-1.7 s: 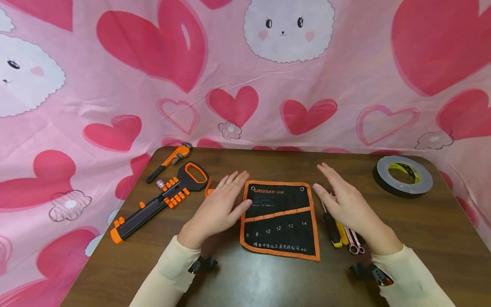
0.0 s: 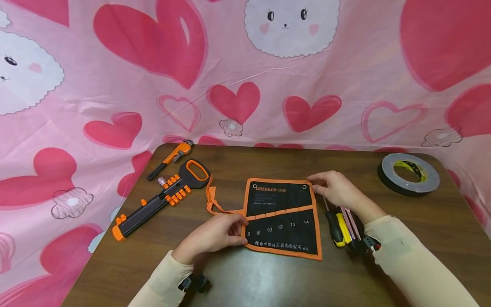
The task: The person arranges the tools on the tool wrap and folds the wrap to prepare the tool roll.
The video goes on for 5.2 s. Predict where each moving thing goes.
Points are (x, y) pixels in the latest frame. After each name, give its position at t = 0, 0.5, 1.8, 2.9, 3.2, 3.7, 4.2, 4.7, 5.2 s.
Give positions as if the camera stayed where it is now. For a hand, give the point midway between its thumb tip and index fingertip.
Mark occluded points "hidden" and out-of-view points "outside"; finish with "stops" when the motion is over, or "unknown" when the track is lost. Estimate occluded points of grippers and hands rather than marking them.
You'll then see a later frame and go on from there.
left hand: (247, 238) (244, 235) (239, 211) (238, 221) (239, 219) (239, 212) (240, 204) (243, 196) (245, 191)
right hand: (310, 185) (313, 190) (325, 205) (315, 193) (314, 195) (315, 200) (318, 206) (318, 213) (316, 219)

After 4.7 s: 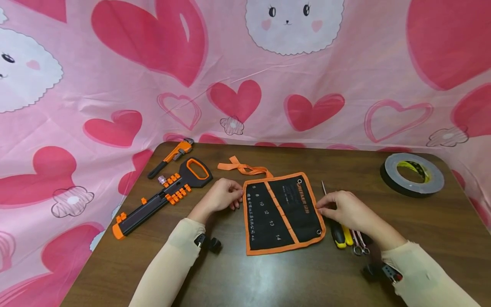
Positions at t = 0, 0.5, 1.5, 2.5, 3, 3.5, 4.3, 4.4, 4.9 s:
left hand: (244, 195) (246, 190) (244, 191) (245, 208) (249, 217) (252, 226) unknown
right hand: (320, 213) (318, 220) (318, 221) (332, 217) (339, 225) (340, 228) (334, 229) stops

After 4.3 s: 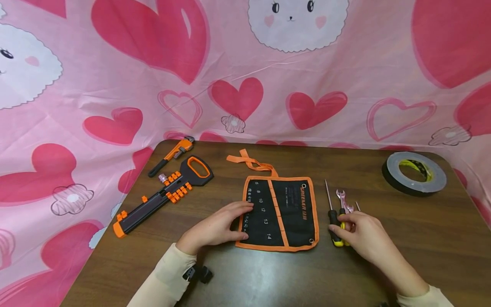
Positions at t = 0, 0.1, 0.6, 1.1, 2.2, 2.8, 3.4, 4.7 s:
black-handled screwdriver with yellow end: (333, 218) (333, 218) (332, 219) (332, 220) (341, 215) (334, 214) (328, 222) (327, 241)
right hand: (335, 228) (335, 228) (335, 229) (335, 229) (345, 223) (343, 224) (342, 231) (344, 242)

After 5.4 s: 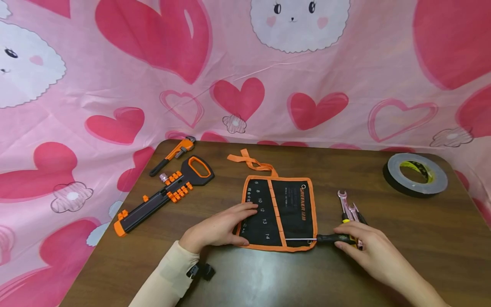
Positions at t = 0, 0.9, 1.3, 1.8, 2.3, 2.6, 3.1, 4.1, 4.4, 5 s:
black-handled screwdriver with yellow end: (321, 239) (317, 236) (316, 233) (313, 235) (310, 238) (306, 238) (301, 239) (295, 239) stops
right hand: (336, 242) (331, 240) (331, 234) (328, 237) (324, 239) (320, 240) (316, 242) (308, 241) (306, 241) (302, 241)

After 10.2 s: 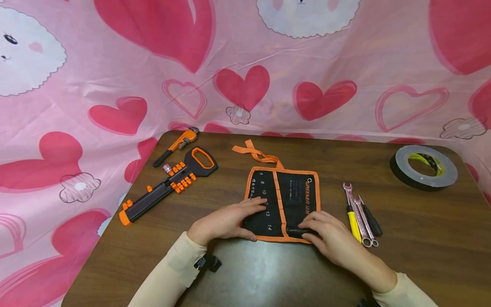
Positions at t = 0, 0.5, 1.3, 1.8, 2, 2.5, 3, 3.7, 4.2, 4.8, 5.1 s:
right hand: (301, 236) (299, 235) (302, 236) (299, 236) (299, 236) (302, 235) (322, 228) (346, 228) (356, 228) (357, 231) (354, 233)

